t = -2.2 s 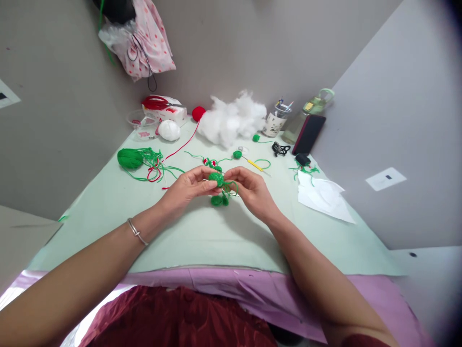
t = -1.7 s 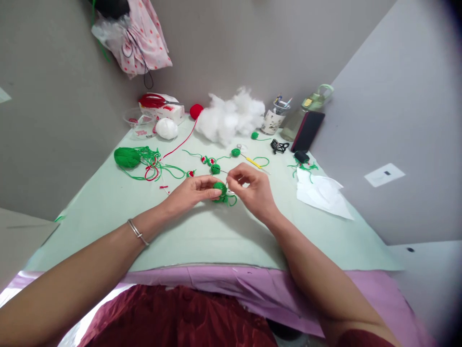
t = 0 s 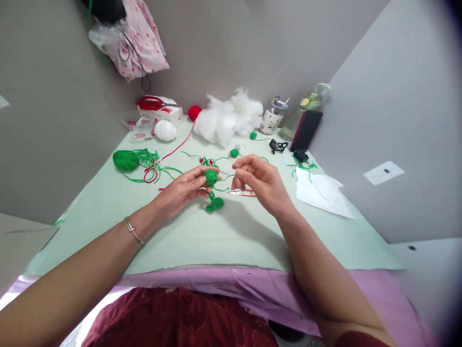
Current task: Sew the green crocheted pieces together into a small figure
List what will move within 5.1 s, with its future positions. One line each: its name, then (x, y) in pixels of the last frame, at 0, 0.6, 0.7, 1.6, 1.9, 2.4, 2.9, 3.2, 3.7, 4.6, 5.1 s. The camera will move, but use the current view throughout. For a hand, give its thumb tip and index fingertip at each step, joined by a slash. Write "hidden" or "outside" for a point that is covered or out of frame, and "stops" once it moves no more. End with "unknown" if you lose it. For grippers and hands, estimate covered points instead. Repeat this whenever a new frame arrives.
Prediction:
green crocheted balls joined by a cord: (213, 189) (212, 186) (212, 187) (211, 190) (212, 191) (212, 191) (212, 191) (212, 192) (213, 195) (217, 204) (210, 189)
metal yarn needle: (237, 164) (221, 181) (221, 181) (218, 184) (218, 184) (218, 185) (220, 185) (220, 187) (228, 177) (245, 156) (220, 177)
left hand: (210, 178)/(219, 172) (208, 176)/(216, 169) (210, 178)/(216, 169) (213, 184)/(215, 176) (214, 185)/(214, 176) (215, 186)/(213, 178) (215, 186)/(215, 178) (216, 185)/(213, 180) (218, 190)/(217, 182) (222, 196)/(226, 195) (214, 185)/(217, 173)
right hand: (238, 169)/(236, 170) (228, 184)/(228, 190) (227, 185)/(227, 190) (219, 185)/(220, 187) (220, 185)/(220, 186) (219, 185)/(219, 186) (222, 186)/(221, 186) (219, 185)/(220, 186) (219, 185)/(220, 185) (250, 154)/(254, 164) (227, 181)/(224, 185)

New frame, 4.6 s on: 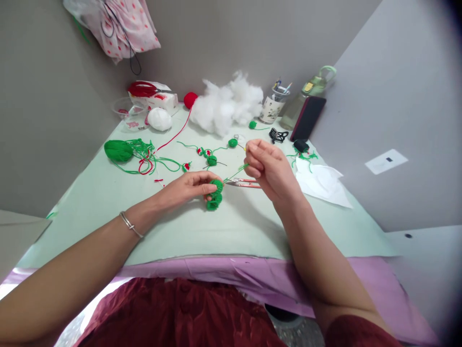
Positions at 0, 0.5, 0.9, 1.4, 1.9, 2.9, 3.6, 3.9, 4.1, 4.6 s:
green crocheted balls joined by a cord: (215, 195) (208, 179) (206, 179) (207, 181) (206, 178) (207, 182) (210, 189) (210, 198) (211, 196) (208, 184)
metal yarn needle: (243, 144) (217, 166) (217, 169) (214, 175) (212, 174) hidden (221, 163) (236, 148) (244, 148) (223, 161)
left hand: (220, 186)/(224, 185) (211, 175)/(215, 162) (210, 174)/(213, 161) (212, 179)/(211, 166) (212, 176)/(210, 164) (213, 174)/(211, 169) (217, 180)/(219, 181) (220, 193)/(221, 192) (220, 191)/(220, 191) (211, 177)/(214, 166)
right hand: (249, 140)/(253, 152) (225, 170)/(221, 175) (225, 174)/(223, 180) (217, 176)/(218, 180) (213, 175)/(216, 179) (209, 178)/(217, 175) (229, 156)/(231, 162) (230, 155)/(236, 162) (237, 150)/(245, 157) (231, 160)/(225, 161)

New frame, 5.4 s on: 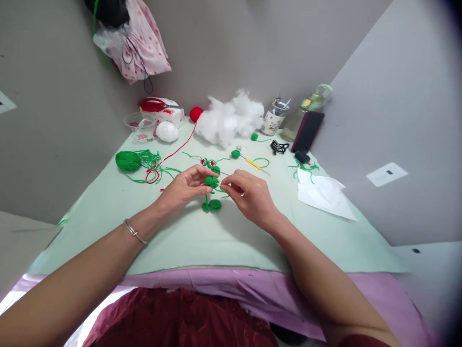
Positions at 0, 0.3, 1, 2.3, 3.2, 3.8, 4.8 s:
green crocheted balls joined by a cord: (211, 193) (212, 194) (211, 194) (217, 208) (213, 207) (214, 202) (216, 203)
metal yarn needle: (219, 184) (218, 184) (220, 184) hidden (244, 157) hidden hidden
orange thread snips: (263, 194) (263, 194) (263, 194) (263, 194) (263, 194) (246, 181) hidden
left hand: (215, 189)/(216, 177) (217, 192)/(216, 180) (216, 191)/(212, 181) (225, 206)/(223, 201) (218, 193)/(225, 189) (215, 188)/(218, 168) (217, 195)/(224, 173)
right hand: (224, 185)/(224, 190) (222, 186)/(222, 191) (224, 185)/(222, 188) (228, 172)/(231, 180) (249, 165)/(253, 164) (242, 177)/(242, 184) (221, 187)/(225, 197)

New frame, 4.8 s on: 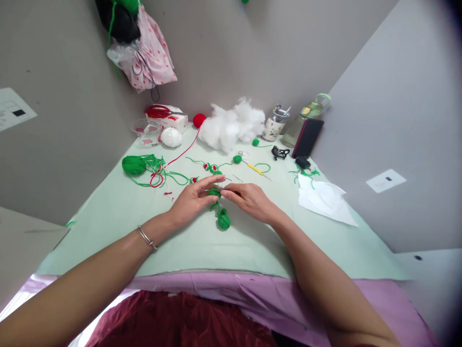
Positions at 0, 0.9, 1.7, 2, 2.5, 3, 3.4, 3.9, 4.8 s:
green crocheted balls joined by a cord: (219, 207) (215, 204) (214, 207) (214, 207) (214, 199) (217, 192) (223, 195) (231, 188) (230, 197)
left hand: (220, 199)/(226, 178) (212, 179)/(215, 172) (187, 164)/(188, 154) (202, 173)/(204, 169) (213, 178)/(219, 182) (224, 196)/(226, 187) (224, 202)/(226, 192) (223, 201)/(219, 203) (209, 188)/(202, 197)
right hand: (223, 192)/(227, 202) (225, 192)/(217, 191) (220, 189)/(222, 193) (215, 199)/(213, 202) (222, 186)/(217, 187) (222, 182)/(219, 190) (234, 170)/(233, 178) (242, 165)/(243, 174) (250, 171)/(247, 180)

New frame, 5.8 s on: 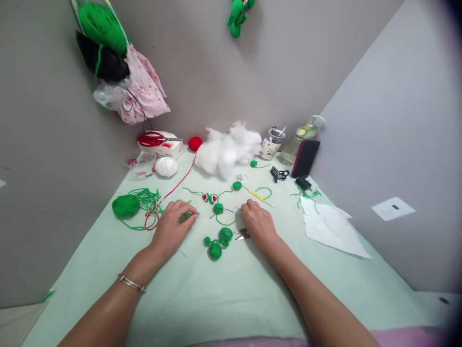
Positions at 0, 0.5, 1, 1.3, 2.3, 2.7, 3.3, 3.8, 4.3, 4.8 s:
metal yarn needle: (240, 206) (240, 206) (240, 206) (240, 206) hidden hidden (221, 215) stops
small green, red and white crocheted piece: (185, 216) (180, 212) (195, 212) (204, 212) (202, 233) (204, 231) hidden hidden hidden hidden
left hand: (197, 214)/(196, 216) (190, 197)/(186, 209) (213, 202)/(209, 209) (208, 200)/(205, 207) (209, 208)/(215, 210) (210, 213)/(218, 214) (214, 223)/(225, 219) (211, 225)/(225, 211) stops

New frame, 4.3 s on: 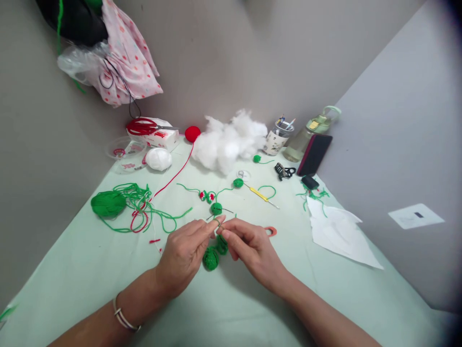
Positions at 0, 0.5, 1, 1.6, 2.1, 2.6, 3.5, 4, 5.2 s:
left hand: (208, 233)/(225, 217) (208, 230)/(226, 215) (206, 230)/(223, 217) (207, 229)/(227, 215) (207, 230)/(227, 216) (212, 224)/(213, 225) (210, 223)/(206, 230) (205, 222)/(200, 227) (205, 221)/(200, 225)

